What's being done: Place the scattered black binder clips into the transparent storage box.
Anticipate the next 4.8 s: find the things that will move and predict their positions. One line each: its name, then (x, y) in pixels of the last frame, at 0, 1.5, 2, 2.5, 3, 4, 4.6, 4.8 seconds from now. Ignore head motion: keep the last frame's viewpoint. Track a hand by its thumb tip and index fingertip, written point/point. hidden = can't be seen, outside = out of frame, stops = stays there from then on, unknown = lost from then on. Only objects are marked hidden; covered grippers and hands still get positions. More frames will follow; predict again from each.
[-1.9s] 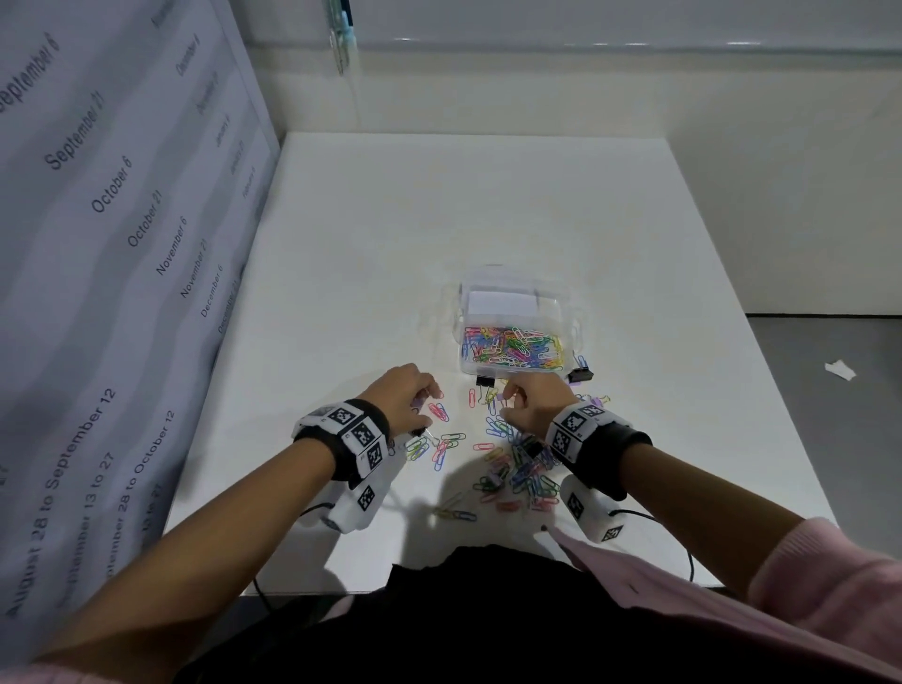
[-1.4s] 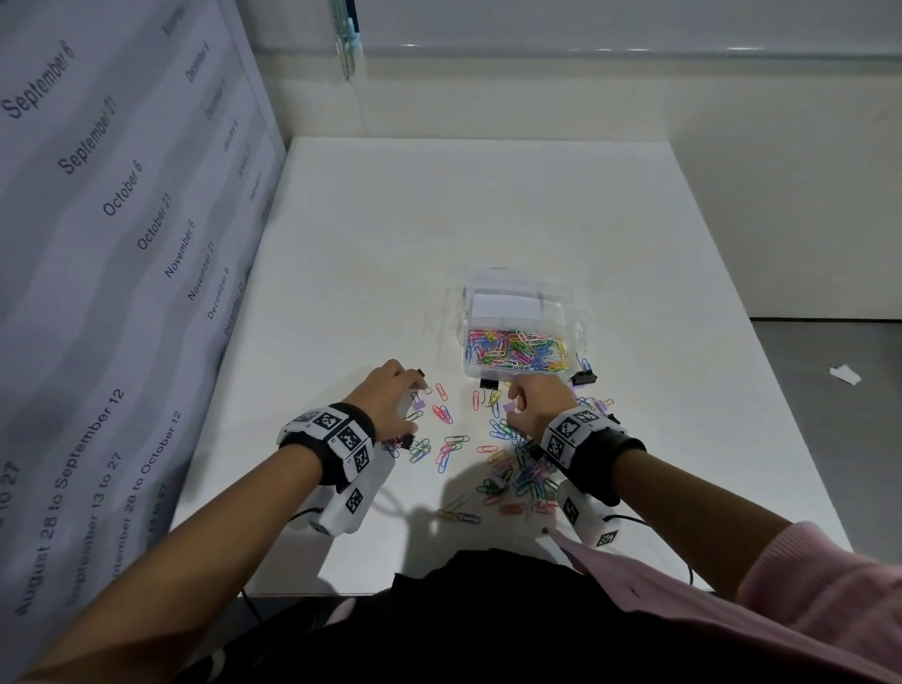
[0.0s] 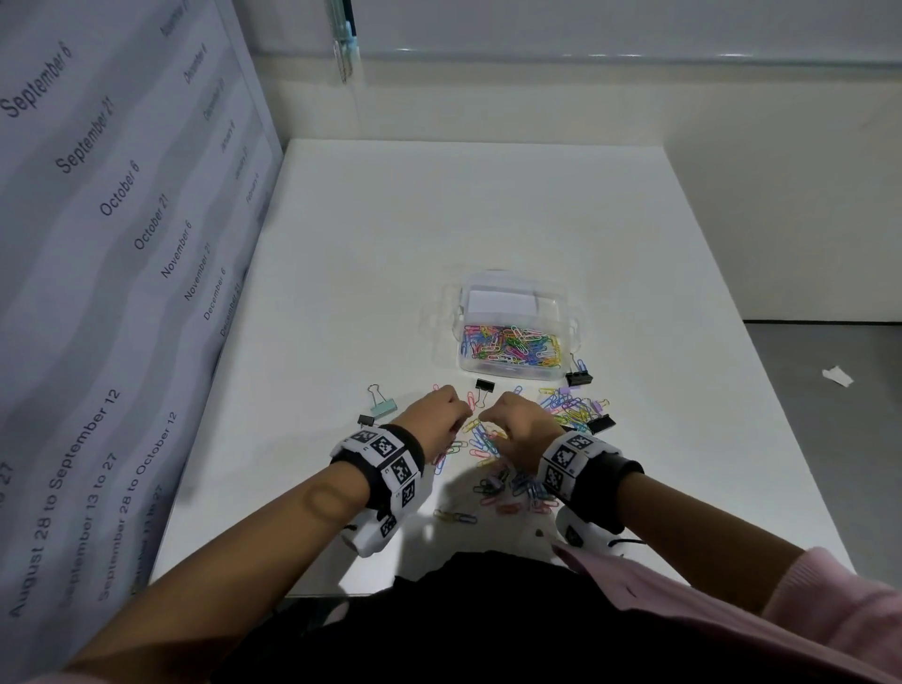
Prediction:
small black binder clip: hidden hidden hidden hidden hidden (419, 424) (414, 389) (414, 389)
bunch of colored paper clips: (481, 440) (468, 445) (524, 361) hidden hidden hidden hidden hidden
bunch of colored paper clips: hidden hidden (469, 440) (469, 440) (473, 432) (529, 344) hidden hidden
left hand: (451, 426)/(466, 413) (450, 457)/(461, 420) (469, 457)/(476, 430) (446, 467)/(455, 416) (463, 456)/(464, 417) (430, 427)/(430, 424) (423, 465)/(433, 443) (446, 459)/(451, 440)
right hand: (493, 434)/(481, 415) (462, 459)/(464, 427) (516, 368)/(507, 365) (514, 412)/(502, 398) (470, 450)/(469, 411) (525, 349)/(521, 347) (499, 436)/(477, 417) (495, 451)/(466, 442)

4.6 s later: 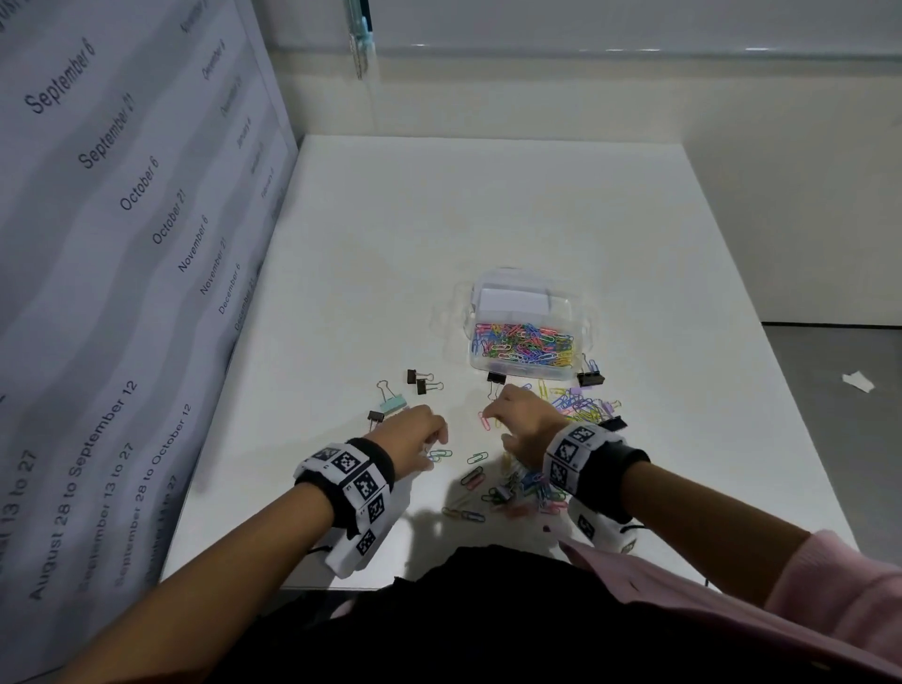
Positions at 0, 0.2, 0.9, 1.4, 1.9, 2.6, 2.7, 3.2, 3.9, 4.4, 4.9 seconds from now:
bunch of colored paper clips: hidden (471, 455) (487, 452) (486, 454) (534, 366) hidden hidden hidden hidden hidden hidden
left hand: (432, 462)/(441, 441) (454, 456)/(459, 438) (479, 454)/(479, 431) (476, 461)/(477, 435) (450, 442)/(458, 440) (444, 434)/(454, 429) (442, 431)/(452, 423) (434, 431)/(452, 429) (500, 324)/(508, 321) (492, 432)/(502, 418) (493, 494)/(500, 482)
right hand: (508, 435)/(486, 415) (504, 450)/(475, 440) (494, 454)/(490, 434) (489, 468)/(486, 453) (527, 384)/(524, 380) (539, 397)/(515, 387) (538, 403)/(511, 392) (517, 457)/(511, 426) (542, 414)/(529, 418) (545, 394)/(530, 395) (543, 461)/(538, 464)

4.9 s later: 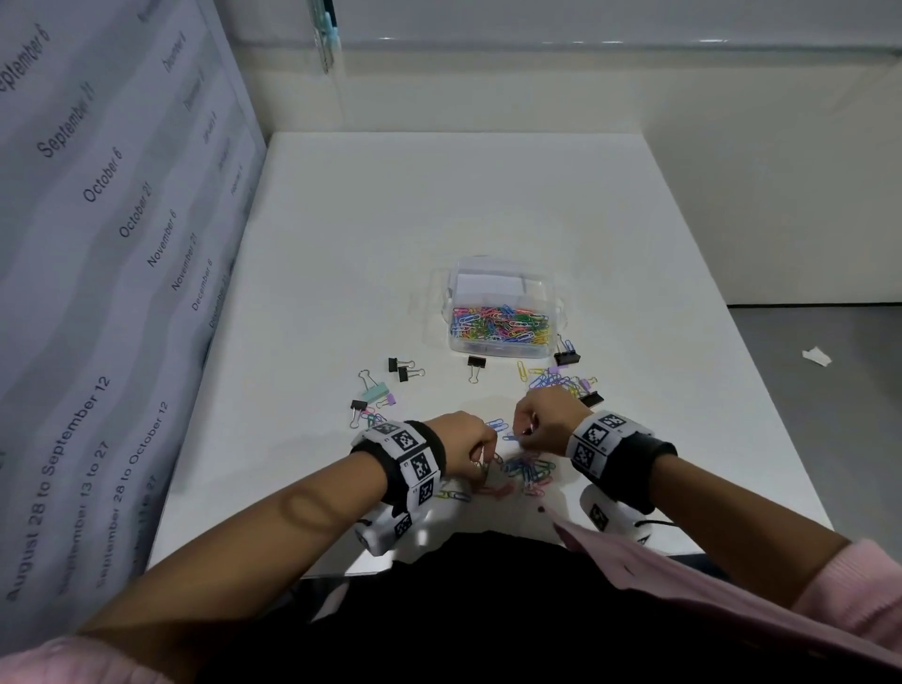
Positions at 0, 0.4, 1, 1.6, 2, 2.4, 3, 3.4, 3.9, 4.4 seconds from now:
small purple binder clip: hidden hidden hidden hidden hidden hidden (459, 407) (436, 377) (415, 379) (415, 379)
bunch of colored paper clips: (527, 471) (527, 471) (527, 471) (527, 471) (493, 431) (492, 423) (521, 350) hidden hidden hidden
bunch of colored paper clips: hidden hidden hidden hidden hidden hidden hidden (487, 430) (480, 450) (485, 442)
left hand: (479, 472)/(485, 460) (478, 472)/(480, 463) (439, 401)/(434, 396) (434, 501)/(457, 419) (482, 444)/(476, 417) (485, 457)/(477, 399) (459, 397)/(453, 404) (429, 372)/(432, 378) (452, 478)/(454, 400) (461, 455)/(472, 426)
right hand: (526, 437)/(522, 440) (563, 406)/(542, 414) (541, 434)/(538, 416) (532, 491)/(518, 412) (497, 441)/(495, 425) (505, 460)/(500, 401) (514, 360)/(509, 355) (509, 374)/(501, 362) (483, 482)/(475, 456) (519, 516)/(477, 433)

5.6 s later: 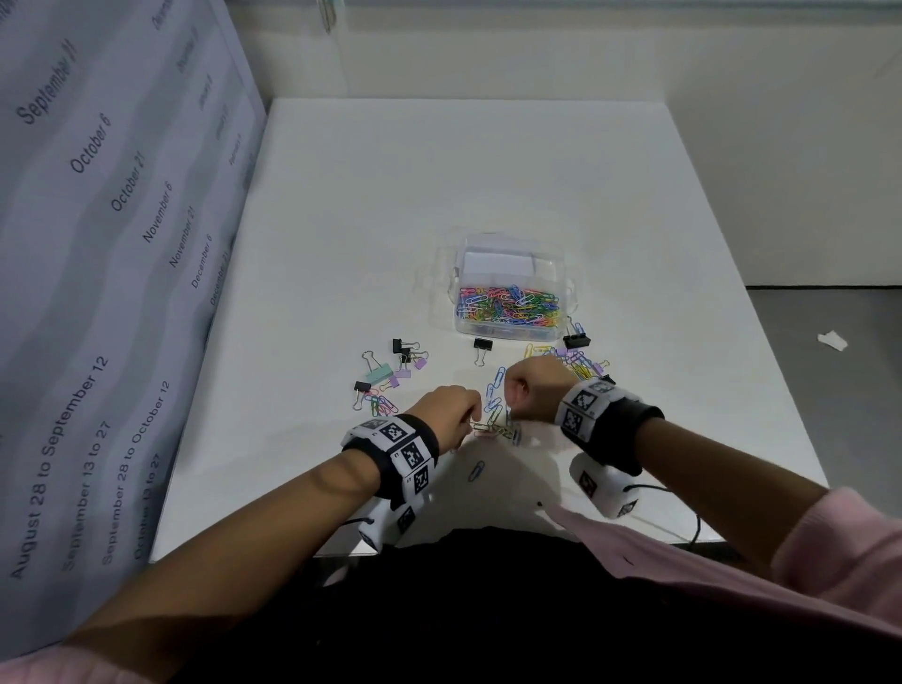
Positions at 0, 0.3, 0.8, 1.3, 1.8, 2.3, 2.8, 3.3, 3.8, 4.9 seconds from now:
large black binder clip: (563, 381) (563, 381) (563, 381) (563, 381) (563, 381) (563, 381) (563, 381) (563, 381) (563, 381) (515, 407)
bunch of colored paper clips: (513, 396) (531, 298) hidden hidden hidden hidden hidden hidden hidden hidden
bunch of colored paper clips: (495, 420) (495, 420) (503, 420) (487, 414) (491, 402) (543, 297) hidden hidden hidden hidden
left hand: (461, 419)/(474, 416) (483, 468)/(491, 379) (489, 431)/(502, 397) (458, 452)/(478, 387) (470, 397)/(472, 390) (449, 362)/(452, 364) (483, 298)/(482, 295) (477, 331)/(489, 315) (480, 442)/(483, 375) (500, 408)/(512, 389)
right hand: (519, 408)/(517, 409) (533, 304)/(523, 297) (534, 386)/(531, 390) (507, 451)/(504, 377) (498, 411)/(496, 401) (534, 311)/(530, 292) (489, 446)/(476, 393) (503, 418)/(501, 405) (541, 306)/(528, 298) (561, 409)/(564, 369)

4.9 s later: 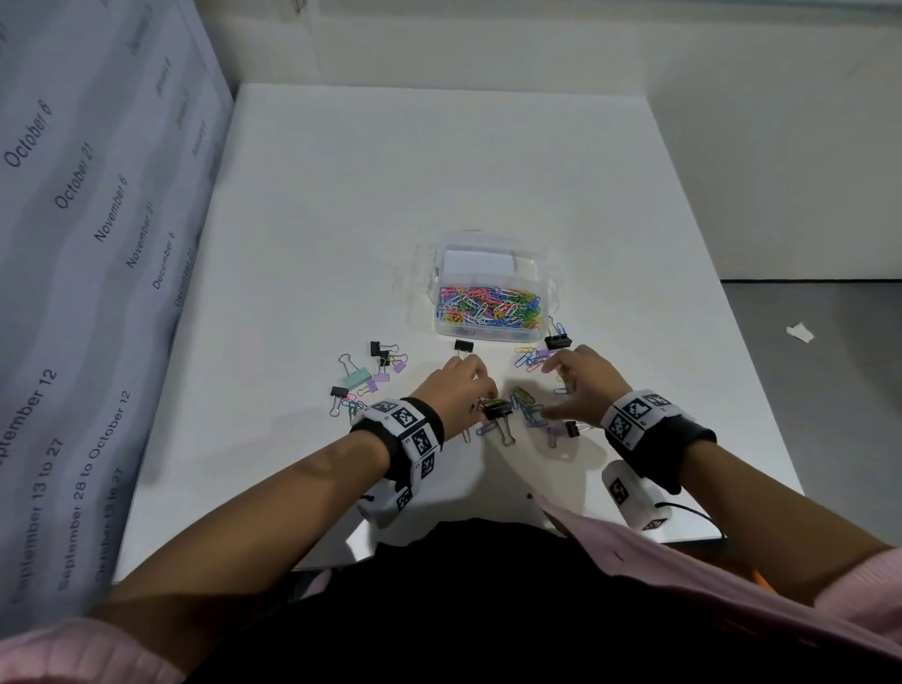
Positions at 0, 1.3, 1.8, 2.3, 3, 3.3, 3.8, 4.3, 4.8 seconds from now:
large black binder clip: (496, 410) (448, 357) hidden hidden hidden (382, 358) stops
bunch of colored paper clips: hidden (527, 409) (526, 410) (470, 397) (516, 356) (519, 299) hidden hidden hidden
left hand: (481, 412)/(493, 392) (447, 363)/(440, 366) (443, 377)/(447, 363) (456, 393)/(449, 382) (419, 363)/(423, 364) (446, 397)/(442, 361) (452, 420)/(461, 377) (455, 427)/(461, 373) (452, 420)/(460, 384)
right hand: (543, 412)/(546, 371) (531, 330)/(520, 314) (525, 430)/(520, 385) (476, 413)/(466, 379) (516, 372)/(508, 371) (522, 310)/(514, 299) (529, 384)/(515, 356) (524, 388)/(515, 352) (530, 388)/(513, 359)

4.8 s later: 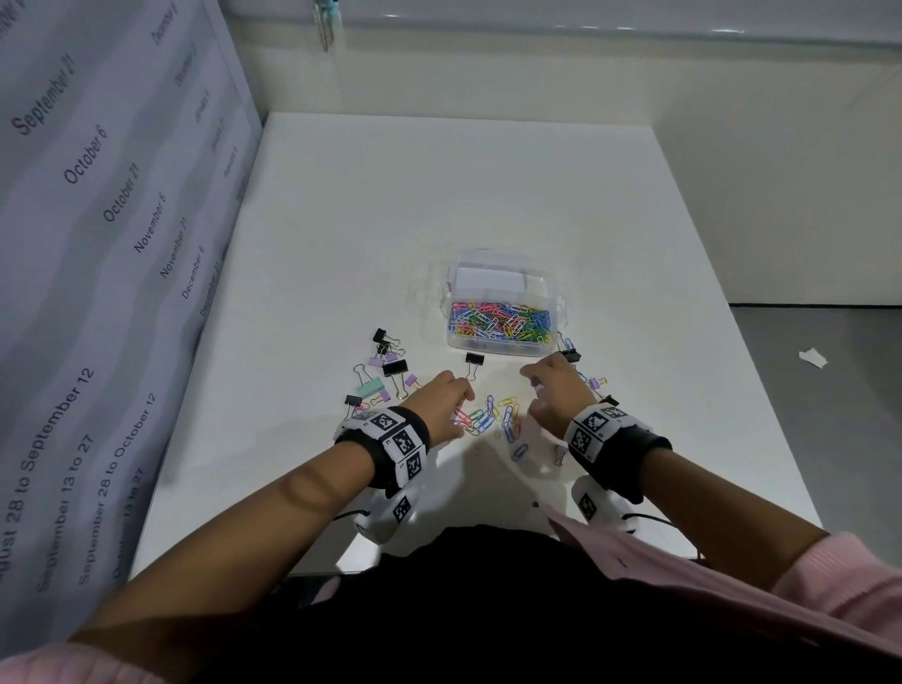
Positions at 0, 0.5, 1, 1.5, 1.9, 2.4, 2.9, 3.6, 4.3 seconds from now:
bunch of colored paper clips: (485, 417) (485, 419) (490, 408) (512, 402) (532, 315) hidden hidden hidden hidden
left hand: (462, 431)/(470, 396) (456, 453)/(467, 406) (480, 421)/(485, 395) (477, 425)/(482, 400) (474, 435)/(477, 389) (470, 424)/(481, 390) (477, 444)/(484, 385) (468, 413)/(466, 411) (478, 320)/(476, 321)
right hand: (539, 401)/(523, 373) (520, 457)/(512, 389) (490, 438)/(483, 391) (514, 408)/(513, 402) (533, 315)/(528, 301) (508, 435)/(512, 393) (503, 456)/(499, 389) (508, 404)/(509, 403) (539, 340)/(523, 342)

